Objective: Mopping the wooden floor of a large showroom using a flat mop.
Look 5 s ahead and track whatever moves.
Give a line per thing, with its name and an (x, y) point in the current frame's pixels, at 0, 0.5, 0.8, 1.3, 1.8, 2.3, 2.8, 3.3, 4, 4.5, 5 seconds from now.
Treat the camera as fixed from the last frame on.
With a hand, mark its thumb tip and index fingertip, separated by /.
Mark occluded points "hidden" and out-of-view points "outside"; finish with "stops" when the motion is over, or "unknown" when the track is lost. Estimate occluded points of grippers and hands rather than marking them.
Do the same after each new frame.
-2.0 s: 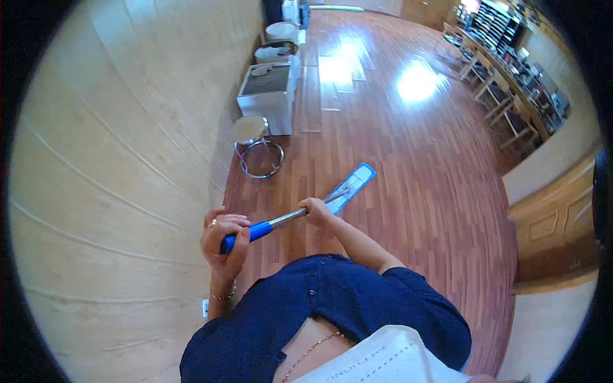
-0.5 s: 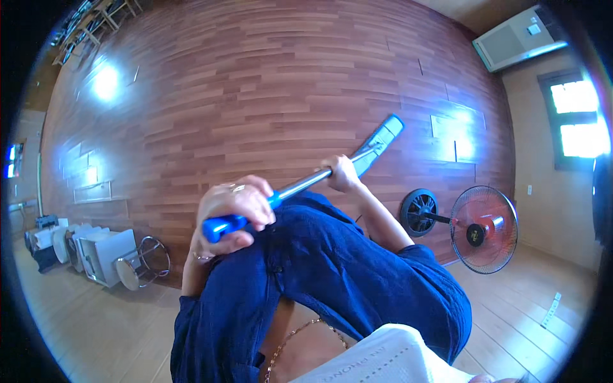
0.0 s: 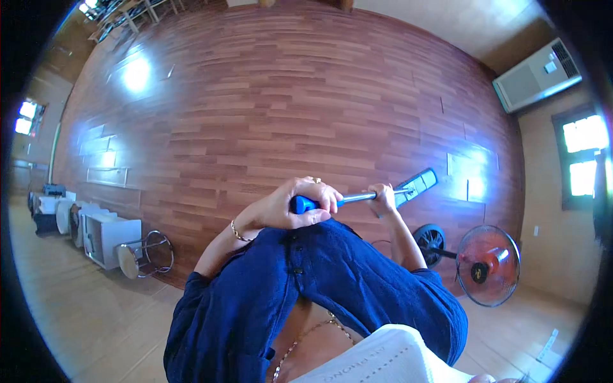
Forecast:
blue flat mop with metal handle: (370, 195) (288, 180) (228, 186) (211, 211) (312, 141) (369, 162) (339, 186) (252, 191) (152, 248) (164, 191) (237, 137)
left hand: (327, 219)/(325, 215) (241, 248)/(235, 251) (216, 330)/(204, 319) (251, 366)/(219, 348) (304, 251)/(287, 238) (344, 211)/(342, 204) (307, 242)/(295, 236) (266, 273)/(245, 275) (177, 322)/(161, 317) (157, 273)/(146, 268) (195, 206)/(190, 203)
right hand: (363, 194)/(372, 198) (295, 179)/(299, 175) (235, 218)/(241, 210) (233, 239)/(230, 237) (302, 160)/(301, 156) (364, 153)/(366, 155) (332, 176)/(344, 176) (263, 188)/(269, 178) (196, 246)/(195, 240) (200, 191)/(205, 186) (252, 142)/(258, 142)

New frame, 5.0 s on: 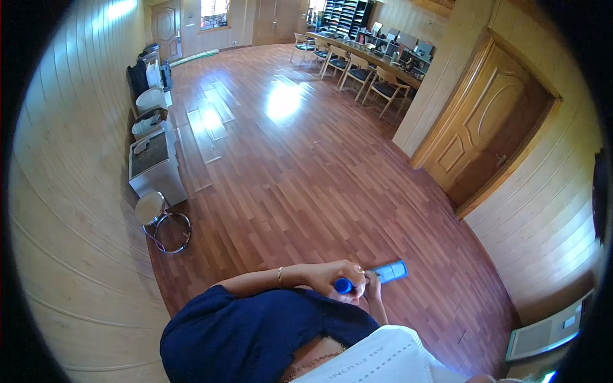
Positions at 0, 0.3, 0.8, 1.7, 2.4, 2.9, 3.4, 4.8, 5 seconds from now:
blue flat mop with metal handle: (378, 275) (396, 268) (361, 233) (247, 254) (327, 231) (391, 232) (401, 235) (301, 164) (320, 167)
left hand: (353, 305)/(352, 300) (379, 285)/(376, 281) (362, 269)/(357, 265) (318, 314)/(308, 305) (343, 266)/(340, 264) (399, 236)/(396, 232) (411, 224)/(411, 220) (313, 195)/(306, 189) (327, 201)/(318, 195)
right hand: (359, 274)/(362, 278) (372, 266)/(377, 269) (334, 247)/(343, 249) (251, 269)/(253, 268) (311, 236)/(320, 235) (369, 243)/(375, 239) (375, 250)/(377, 249) (510, 183)/(494, 153) (515, 180)/(496, 162)

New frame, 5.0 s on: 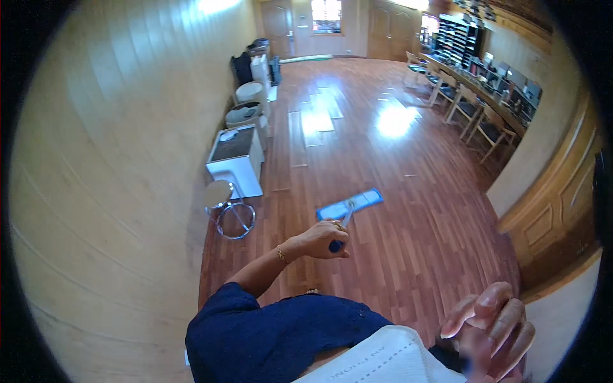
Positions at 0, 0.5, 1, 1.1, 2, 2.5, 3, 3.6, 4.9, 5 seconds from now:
blue flat mop with metal handle: (347, 218) (323, 273) (324, 273) (324, 272) (310, 280) (308, 279) (314, 273) (319, 266) (417, 268) (434, 301)
left hand: (341, 256)/(333, 247) (315, 342)/(306, 324) (332, 351)/(318, 332) (331, 350)/(316, 331) (310, 357)/(296, 338) (307, 356)/(290, 337) (311, 354)/(297, 336) (306, 350)/(289, 332) (356, 271)/(354, 267) (376, 292)/(375, 287)
right hand: (513, 382)/(486, 362) outside/(489, 362) (494, 382)/(482, 357) outside/(480, 360) (485, 382)/(471, 366) (497, 362)/(472, 345) (478, 266)/(504, 272) (309, 291)/(308, 277) (381, 269)/(387, 275) (399, 294)/(403, 301)

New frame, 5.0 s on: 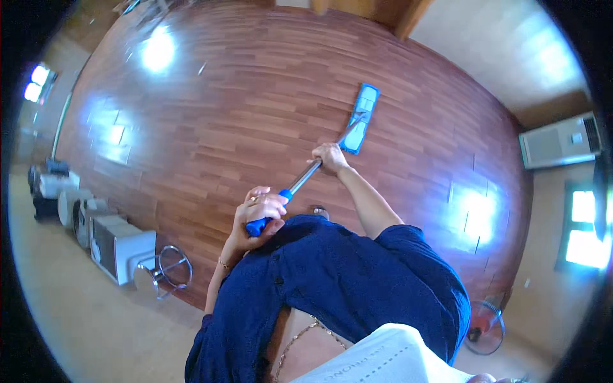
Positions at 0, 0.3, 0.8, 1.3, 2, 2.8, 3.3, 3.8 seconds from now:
blue flat mop with metal handle: (340, 142) (385, 183) (406, 203) (361, 172) (210, 188) (296, 132) (391, 135) (379, 109)
left hand: (283, 223)/(277, 221) (350, 220)/(348, 213) (387, 221)/(383, 216) (355, 229)/(347, 227) (246, 274)/(224, 268) (269, 181)/(262, 172) (366, 133)/(366, 128) (356, 101)/(352, 96)
right hand: (306, 164)/(317, 162) (369, 180)/(379, 184) (390, 197)/(397, 202) (346, 163)/(357, 165) (221, 199)/(226, 192) (300, 130)/(306, 132) (388, 139)/(390, 139) (370, 122)/(375, 121)

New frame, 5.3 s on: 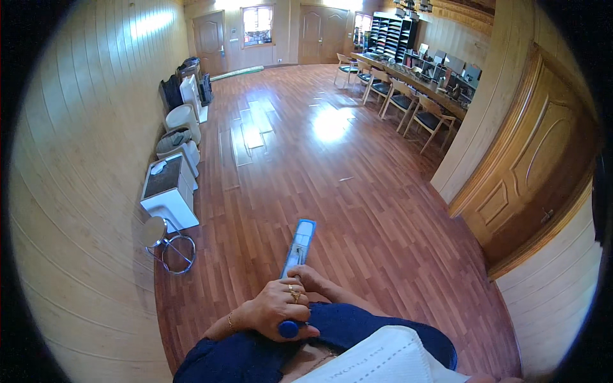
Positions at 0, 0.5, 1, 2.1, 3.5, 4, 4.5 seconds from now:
blue flat mop with metal handle: (298, 265) (369, 277) (413, 294) (377, 233) (361, 279) (329, 219) (286, 215)
left hand: (319, 333)/(296, 322) (368, 319)/(362, 308) (405, 317)/(402, 311) (388, 289)/(399, 260) (369, 326)/(370, 324) (342, 247)/(341, 244) (300, 239)/(293, 236)
right hand: (289, 281)/(293, 282) (350, 281)/(358, 283) (397, 291)/(403, 295) (387, 264)/(383, 261) (400, 369)/(408, 372) (340, 270)/(343, 265) (308, 262)/(312, 259)

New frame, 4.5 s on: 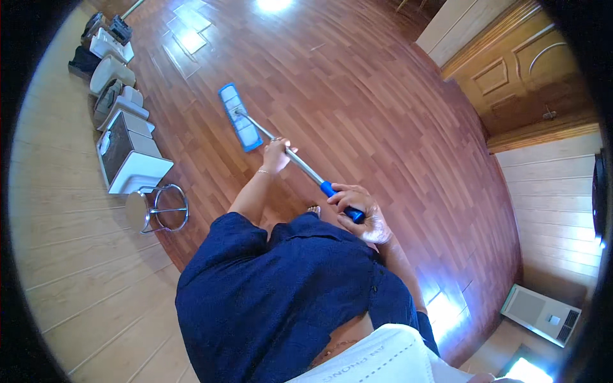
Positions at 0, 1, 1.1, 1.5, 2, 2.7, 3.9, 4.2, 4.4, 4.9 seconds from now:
blue flat mop with metal handle: (273, 138) (401, 264) (403, 282) (402, 342) (366, 326) (242, 216) (272, 305) (329, 347) (348, 358) (336, 350)
left hand: (295, 151)/(286, 150) (390, 267)/(390, 265) (388, 286)/(390, 285) (383, 353)/(386, 351) (368, 341)/(369, 337) (277, 215)/(267, 215) (308, 293)/(298, 291) (346, 342)/(345, 340) (357, 361)/(358, 358) (354, 348)/(355, 344)
right hand: (339, 216)/(342, 211) (400, 374)/(409, 370) outside outside outside (289, 319)/(292, 319) outside outside outside outside

